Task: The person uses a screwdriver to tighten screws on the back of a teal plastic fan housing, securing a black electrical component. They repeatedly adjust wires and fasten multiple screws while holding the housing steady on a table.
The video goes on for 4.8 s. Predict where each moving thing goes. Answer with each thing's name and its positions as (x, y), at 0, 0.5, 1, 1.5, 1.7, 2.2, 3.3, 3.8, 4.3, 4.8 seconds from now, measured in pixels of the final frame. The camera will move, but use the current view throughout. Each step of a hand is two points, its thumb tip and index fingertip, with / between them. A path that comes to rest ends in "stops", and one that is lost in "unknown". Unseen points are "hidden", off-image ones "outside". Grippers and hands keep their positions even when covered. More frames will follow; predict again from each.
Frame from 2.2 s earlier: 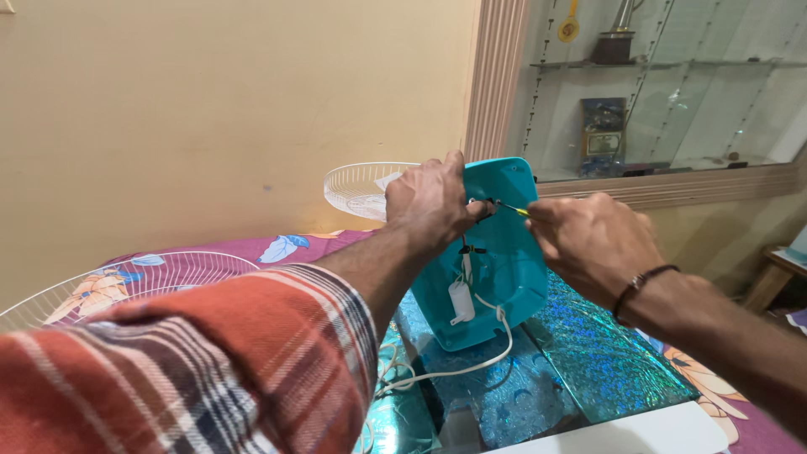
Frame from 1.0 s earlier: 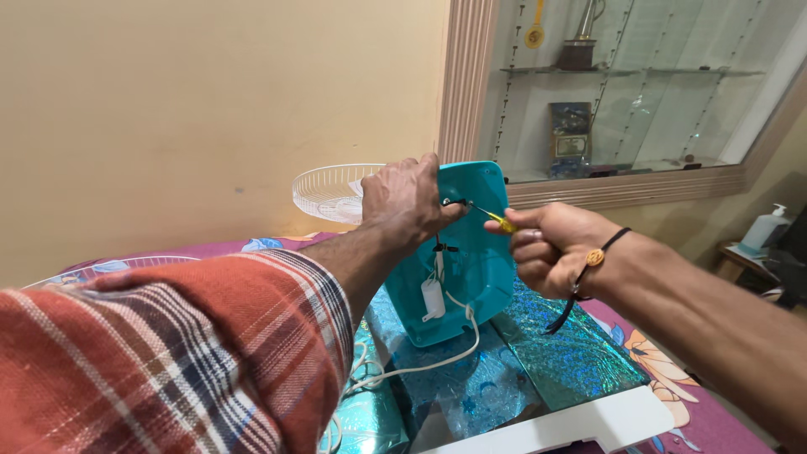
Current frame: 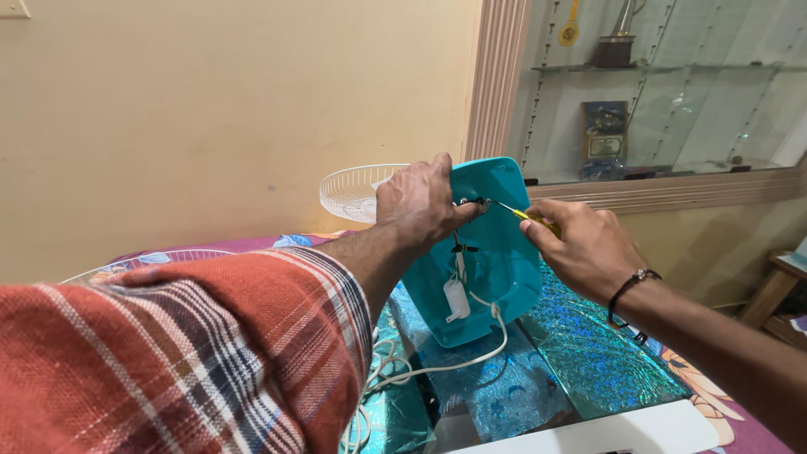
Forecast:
yellow screwdriver: (528, 218) (525, 219) (526, 220) (524, 219) (524, 220) (522, 219) (527, 223) (524, 226) (617, 298) (608, 311)
left hand: (484, 210)/(442, 184) (485, 210)/(442, 183) (485, 210)/(442, 182) (486, 209)/(441, 184) (487, 208)/(442, 183) (486, 211)/(442, 187) (491, 213)/(448, 187) (487, 222)/(447, 179) (465, 208)/(431, 161) (505, 307)/(489, 277)
right hand: (524, 223)/(526, 210) (524, 223)/(526, 216) (524, 224)/(528, 219) (522, 224)/(525, 218) (524, 225)/(526, 220) (522, 222)/(525, 218) (533, 211)/(526, 226) (533, 217)/(519, 226) (610, 275)/(601, 293) (612, 322)/(607, 327)

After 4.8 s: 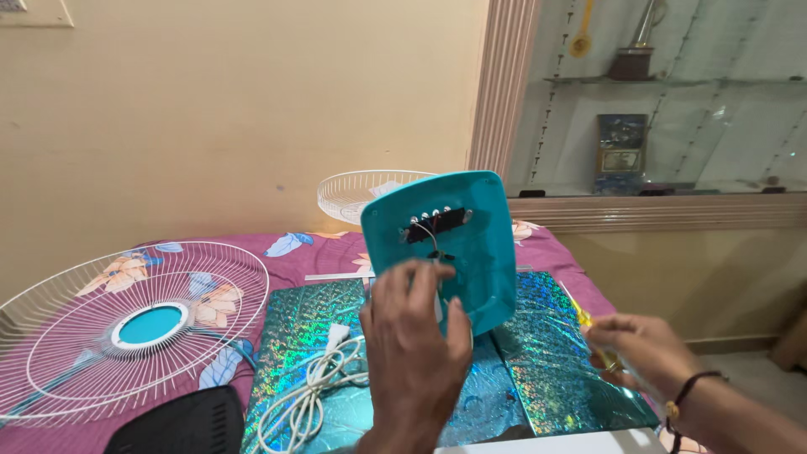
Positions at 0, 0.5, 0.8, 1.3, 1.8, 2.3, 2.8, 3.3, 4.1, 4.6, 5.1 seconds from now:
yellow screwdriver: (586, 323) (555, 340) (545, 344) stops
left hand: (458, 307)/(446, 278) (480, 331)/(469, 319) (475, 336)/(456, 314) (405, 257)/(384, 246) (410, 245)/(403, 246) (407, 244)/(403, 240) (407, 239)/(401, 226) (414, 237)/(408, 222) (417, 237)/(411, 230) (411, 237)/(410, 226) (411, 229)/(412, 227)
right hand: (590, 334)/(587, 339) (547, 335)/(553, 344) (535, 353)/(552, 348) (487, 229)/(489, 216) (423, 232)/(414, 217) (420, 234)/(418, 221) (423, 236)/(421, 219) (426, 233)/(423, 219) (425, 234)/(422, 218) (425, 232)/(422, 218) (429, 231)/(425, 210)

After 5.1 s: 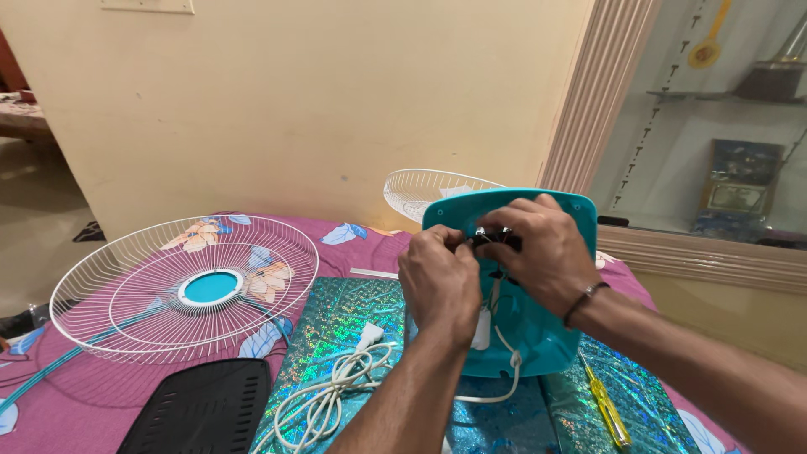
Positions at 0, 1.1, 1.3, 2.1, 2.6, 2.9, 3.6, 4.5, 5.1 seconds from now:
yellow screwdriver: (604, 404) (604, 404) (604, 404) (604, 404) (604, 404) (604, 404) (604, 404) (604, 404) (631, 361)
left hand: (465, 242)/(466, 240) (463, 238)/(463, 265) (462, 233)/(464, 255) (460, 232)/(463, 237) (454, 234)/(467, 245) (462, 233)/(475, 246) (463, 233)/(467, 248) (450, 229)/(454, 254) (452, 224)/(428, 203)
right hand: (485, 247)/(484, 223) (531, 245)/(536, 227) (533, 244)/(536, 229) (534, 242)/(538, 227) (539, 243)/(538, 230) (549, 241)/(548, 241) (553, 248)/(544, 246) (635, 342)/(650, 339) (625, 364)/(631, 371)

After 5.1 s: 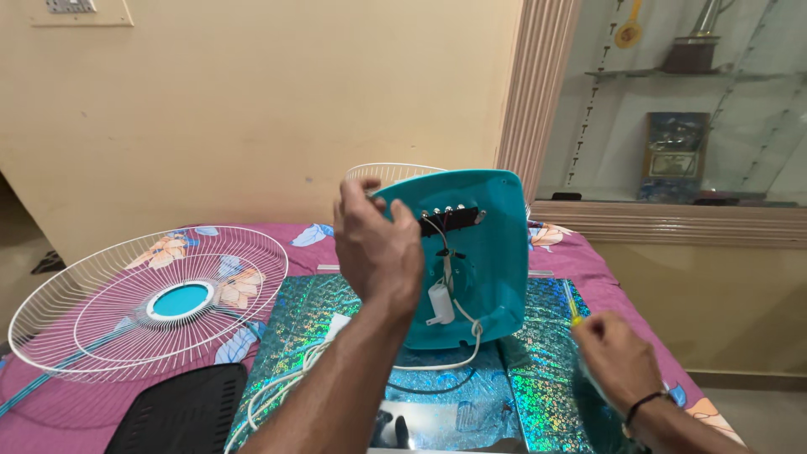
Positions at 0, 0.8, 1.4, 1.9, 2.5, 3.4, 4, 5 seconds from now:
yellow screwdriver: (576, 320) (494, 234) (490, 235) (488, 236) (493, 224) (500, 229) (504, 232) (507, 233)
left hand: (398, 208)/(375, 192) (469, 224)/(453, 183) (467, 226)/(449, 183) (468, 226)/(448, 184) (469, 222)/(451, 182) (408, 251)/(411, 163) (413, 239)/(408, 182) (416, 239)/(413, 241)
right hand: (573, 325)/(581, 331) (514, 235)/(508, 260) (514, 238)/(492, 250) (511, 239)/(490, 250) (504, 224)/(504, 229) (505, 238)/(507, 224) stops

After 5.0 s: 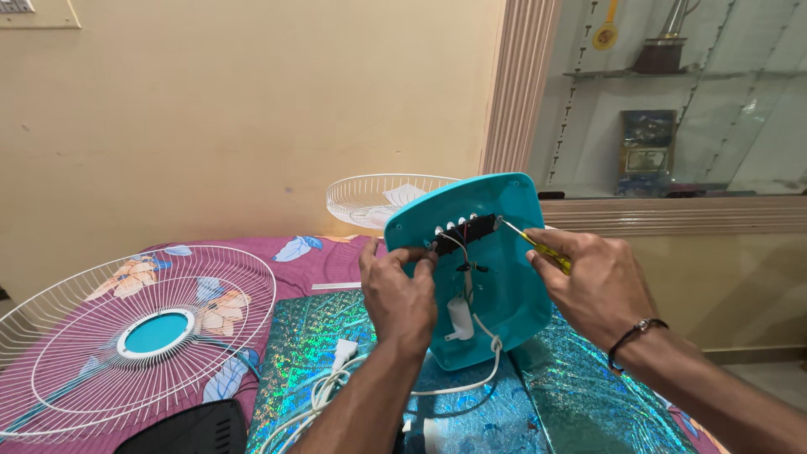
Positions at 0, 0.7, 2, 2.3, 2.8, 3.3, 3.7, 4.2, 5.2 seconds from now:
yellow screwdriver: (540, 247) (546, 245) (534, 234) (537, 231) (553, 249) (533, 274) (533, 263) (530, 264) (529, 235)
left hand: (430, 254)/(425, 255) (434, 245)/(432, 251) (432, 237)/(432, 248) (434, 237)/(431, 249) (436, 238)/(423, 240) (424, 234)/(418, 247) (425, 237)/(418, 245) (424, 237)/(419, 250) (425, 246)/(421, 243)
right hand: (531, 254)/(532, 231) (539, 253)/(539, 233) (534, 237)/(530, 241) (535, 238)/(535, 234) (538, 234)/(538, 242) (526, 254)/(509, 245) (530, 242)/(511, 231) (526, 244)/(511, 231) (515, 246)/(521, 232)

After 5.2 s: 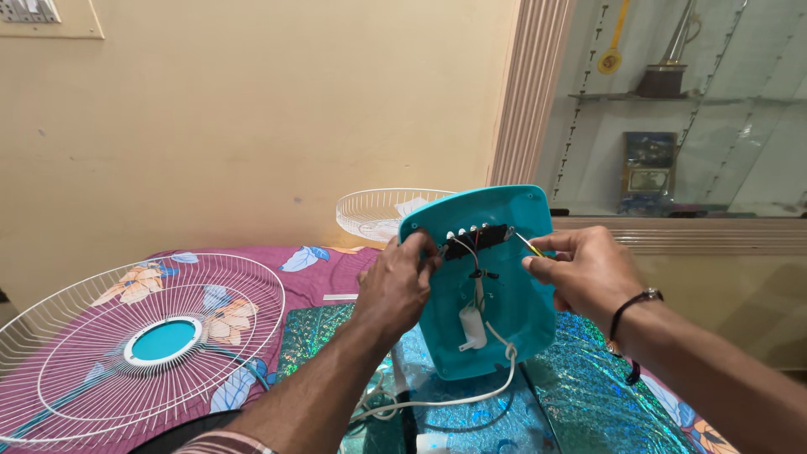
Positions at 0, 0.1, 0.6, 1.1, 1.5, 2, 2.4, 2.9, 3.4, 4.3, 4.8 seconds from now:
left hand: (435, 260)/(430, 257) (438, 260)/(433, 255) (433, 252)/(431, 253) (447, 265)/(438, 264) (443, 259)/(434, 257) (447, 266)/(435, 236) (436, 251)/(438, 251) (432, 247)/(423, 254) (433, 260)/(420, 253) (439, 265)/(423, 261) (450, 262)/(430, 265)

